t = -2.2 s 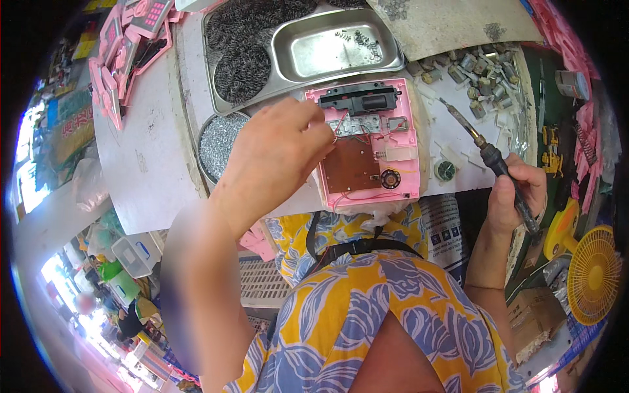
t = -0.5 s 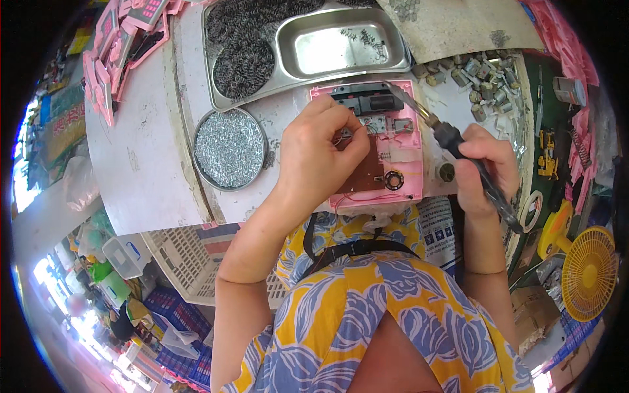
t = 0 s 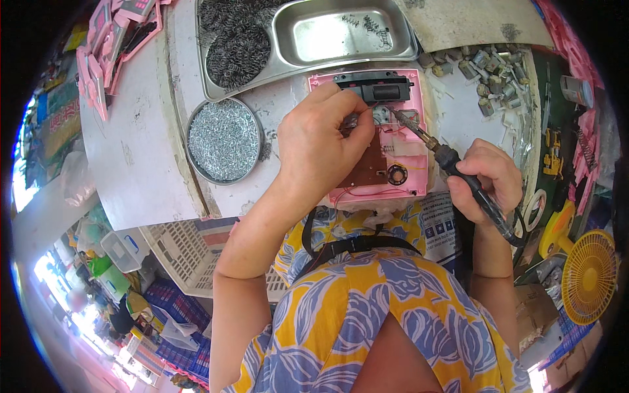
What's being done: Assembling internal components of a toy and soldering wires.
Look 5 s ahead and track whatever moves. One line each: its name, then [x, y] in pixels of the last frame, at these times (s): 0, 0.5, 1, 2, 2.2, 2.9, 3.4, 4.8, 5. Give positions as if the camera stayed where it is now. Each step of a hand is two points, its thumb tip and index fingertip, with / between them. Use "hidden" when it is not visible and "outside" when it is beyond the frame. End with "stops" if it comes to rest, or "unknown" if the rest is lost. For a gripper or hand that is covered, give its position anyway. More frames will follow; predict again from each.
black soldering iron: [453, 165] [447, 160] [449, 158] [444, 150] [444, 150] [472, 159] [489, 157] [434, 127] [438, 136]
thin yellow wires: [393, 161] [393, 161] [393, 161] [393, 161] [393, 161] [393, 161] [393, 161] [405, 157] [406, 159]
left hand: [366, 117]/[359, 116] [368, 114]/[360, 116] [367, 114]/[359, 116] [365, 113]/[356, 114] [368, 113]/[357, 115] [365, 111]/[356, 113] [365, 115]/[355, 111] [388, 162]/[386, 157] [391, 159]/[390, 154]
right hand: [448, 175]/[462, 161] [441, 169]/[454, 157] [440, 167]/[454, 156] [439, 158]/[451, 147] [439, 156]/[451, 145] [469, 172]/[482, 153] [489, 169]/[503, 152] [415, 159]/[429, 123] [419, 165]/[437, 134]

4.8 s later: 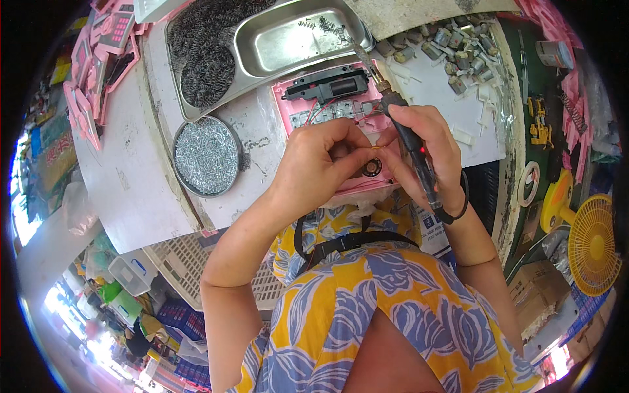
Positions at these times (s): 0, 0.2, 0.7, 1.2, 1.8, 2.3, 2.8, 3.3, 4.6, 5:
black soldering iron: [398, 113] [404, 121] [454, 192] [439, 186] [457, 185] [453, 187] [446, 186] [445, 187] [515, 196] [588, 202]
thin yellow wires: [376, 147] [378, 149] [374, 161] [375, 160] [374, 159] [379, 161] [382, 163] [379, 164] hidden hidden
left hand: [362, 155]/[360, 151] [364, 152]/[363, 148] [369, 162]/[366, 153] [368, 162]/[364, 153] [366, 162]/[368, 152] [363, 166]/[373, 157] [363, 161]/[369, 156] [361, 161]/[372, 156] [365, 167]/[368, 164] [362, 166]/[365, 160]
right hand: [386, 148]/[388, 109] [392, 153]/[397, 119] [454, 203]/[460, 188] [437, 198]/[445, 185] [457, 197]/[463, 182] [452, 198]/[459, 184] [447, 200]/[455, 186] [446, 202]/[454, 188] [520, 205]/[523, 192] [594, 208]/[594, 206]

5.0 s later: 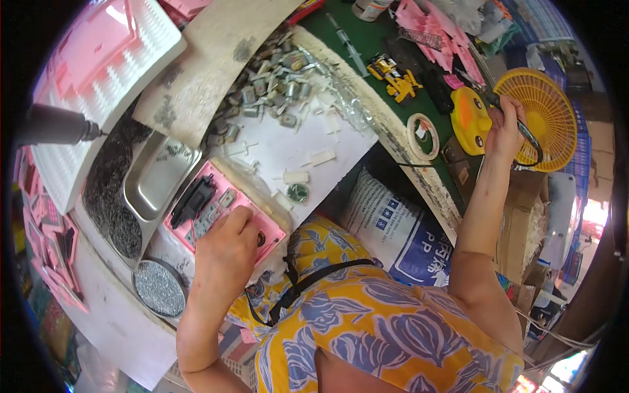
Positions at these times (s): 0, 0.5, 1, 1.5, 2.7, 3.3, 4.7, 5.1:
black soldering iron: [491, 98] [440, 54] [444, 40] [429, 49] stops
pink plastic toy cover: hidden hidden hidden hidden hidden hidden outside [242, 184]
left hand: [252, 241]/[251, 235] [248, 243]/[244, 232] [252, 241]/[246, 236] [256, 250]/[247, 238] [223, 229]/[226, 210] [225, 229]/[227, 210] [238, 267]/[234, 217] [168, 282]/[115, 211]
right hand: [502, 96]/[501, 95] [470, 67]/[459, 64] [474, 47]/[466, 48] [300, 226]/[285, 211] [237, 195]/[242, 186] [240, 193]/[247, 184] outside [289, 114]/[249, 86]

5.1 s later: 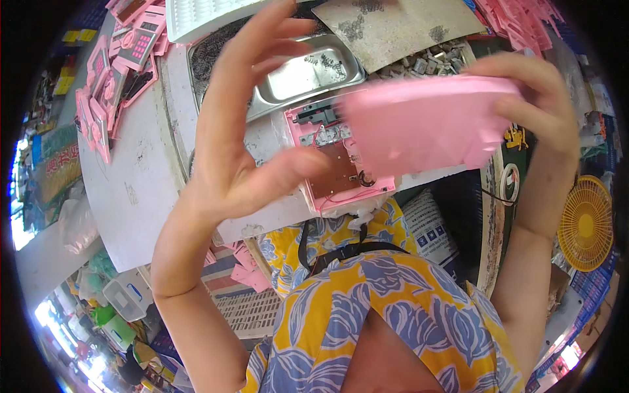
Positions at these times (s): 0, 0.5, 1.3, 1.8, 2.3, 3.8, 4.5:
pink plastic toy cover: [428, 123] [344, 123] [340, 150] [319, 155] [337, 140] [337, 146] [337, 146]
gray electric screwdriver: hidden hidden hidden hidden hidden outside [500, 164]
left hand: [338, 146]/[339, 47] [316, 161]/[282, 116] [317, 182]/[297, 150] [294, 218]/[284, 219] [326, 212]/[322, 218] [228, 159]/[222, 166] [330, 192]/[327, 185]
right hand: [502, 107]/[479, 70] [395, 161]/[405, 105] [379, 171]/[367, 132] [345, 116]/[329, 90] [326, 197]/[319, 192] outside [452, 240]/[446, 160]

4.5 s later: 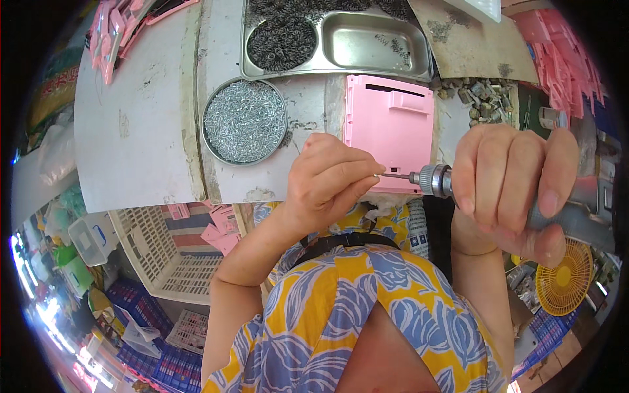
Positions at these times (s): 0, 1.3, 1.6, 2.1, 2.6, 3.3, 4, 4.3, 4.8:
gray electric screwdriver: [536, 201] [525, 231] [512, 244] [539, 234] [523, 224] [544, 199] [530, 172] [546, 178] [530, 174]
left hand: [370, 178]/[375, 170] [401, 172]/[391, 173] [405, 185]/[385, 183] [401, 196]/[407, 189] [378, 183]/[381, 175] [222, 106]/[214, 111] [388, 175]/[388, 169] [379, 164]/[381, 157] [380, 167]/[384, 158]
right hand: [544, 259]/[548, 198] [496, 248]/[501, 220] [464, 236]/[474, 215] [523, 287]/[522, 238] [507, 274]/[508, 227] [530, 208]/[525, 175] [493, 168]/[491, 146] [520, 173]/[515, 150] [485, 163]/[486, 152]

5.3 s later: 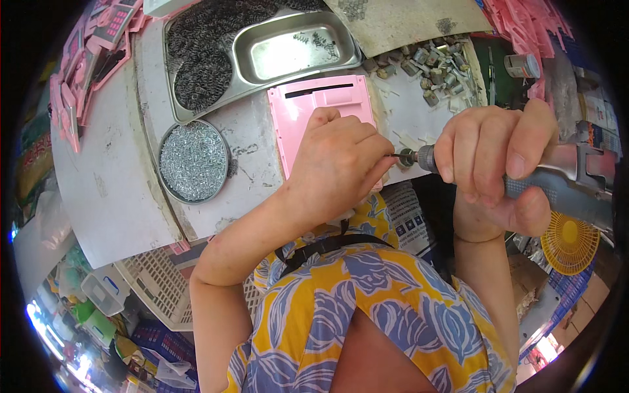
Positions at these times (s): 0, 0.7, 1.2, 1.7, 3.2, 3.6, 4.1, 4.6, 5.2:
gray electric screwdriver: [536, 179] [540, 198] [495, 59] [490, 45] [287, 8] [271, 47] [259, 149] [315, 93] [223, 223]
left hand: [384, 166]/[383, 154] [367, 163]/[365, 159] [343, 145]/[326, 153] [337, 146]/[335, 142] [213, 147]/[206, 149] [288, 155]/[281, 147] [296, 164]/[288, 159] [266, 153]/[253, 159] [295, 175]/[286, 161]
right hand: [524, 227]/[518, 170] [521, 272]/[524, 202] [427, 50]/[426, 44] [425, 55]/[425, 40] [227, 76]/[250, 60] [256, 82]/[258, 38] [273, 248]/[260, 145] [247, 153]/[269, 121] [221, 291]/[237, 209]

